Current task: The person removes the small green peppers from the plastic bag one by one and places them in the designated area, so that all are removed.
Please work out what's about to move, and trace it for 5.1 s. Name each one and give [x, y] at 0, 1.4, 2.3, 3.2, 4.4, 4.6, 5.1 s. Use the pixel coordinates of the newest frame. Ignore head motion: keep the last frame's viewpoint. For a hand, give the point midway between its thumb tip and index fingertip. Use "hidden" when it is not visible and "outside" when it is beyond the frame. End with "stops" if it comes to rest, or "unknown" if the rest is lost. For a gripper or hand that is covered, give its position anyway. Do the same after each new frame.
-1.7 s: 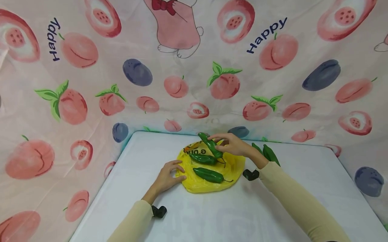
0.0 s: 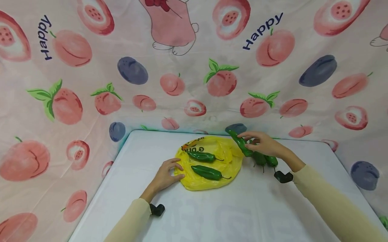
slender green pepper: [240, 143] [279, 149] [282, 151] [277, 155] stops
right hand: [242, 142] [280, 147] [284, 149] [279, 152] [278, 153] [277, 152] [273, 149]

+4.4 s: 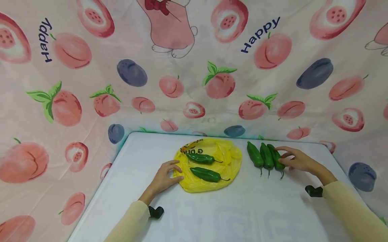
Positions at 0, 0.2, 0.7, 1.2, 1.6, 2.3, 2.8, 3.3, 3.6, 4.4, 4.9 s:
right hand: [277, 154] [275, 154] [271, 151] [261, 145] [250, 143] [230, 143] [215, 144] [206, 148] [202, 152] [198, 159] [198, 160]

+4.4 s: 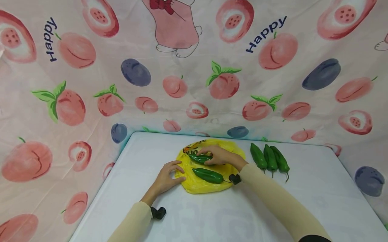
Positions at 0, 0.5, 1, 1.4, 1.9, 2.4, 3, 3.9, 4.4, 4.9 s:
green pepper: [202, 159] [203, 159] [203, 159] [203, 159] [206, 159] [212, 158] [223, 160] [249, 168] [263, 178] [269, 188]
right hand: [201, 159] [201, 160] [201, 160] [201, 161] [204, 160] [210, 159] [222, 161] [247, 169] [260, 177] [266, 186]

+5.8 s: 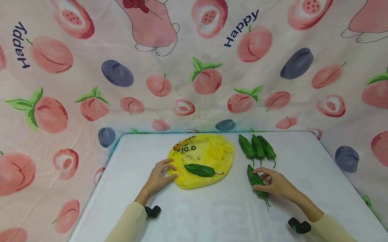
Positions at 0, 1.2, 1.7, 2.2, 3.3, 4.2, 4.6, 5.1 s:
right hand: [253, 179] [254, 178] [255, 178] [257, 173] [241, 154] [213, 154] [204, 159] [198, 163]

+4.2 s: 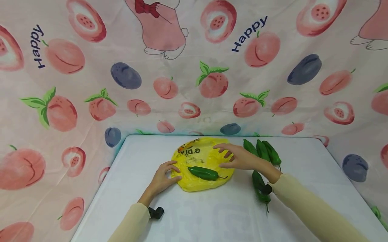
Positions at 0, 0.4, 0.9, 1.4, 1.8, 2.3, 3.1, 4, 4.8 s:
green pepper: [204, 173] [204, 173] [204, 173] [204, 173] [204, 173] [204, 173] [203, 172] [203, 165] [222, 164]
right hand: [217, 157] [208, 161] [202, 166] [201, 169] [201, 171] [201, 172] [201, 171] [200, 164] [220, 163]

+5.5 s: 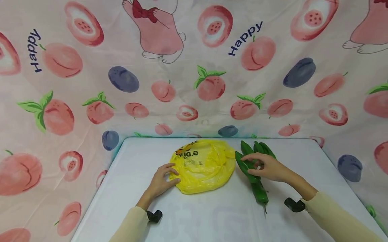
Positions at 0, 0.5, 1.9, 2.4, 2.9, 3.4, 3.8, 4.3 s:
green pepper: [246, 168] [264, 174] [274, 184] stops
right hand: [245, 166] [262, 170] [271, 179] [270, 180] [269, 180] [270, 180] [272, 178] [274, 177]

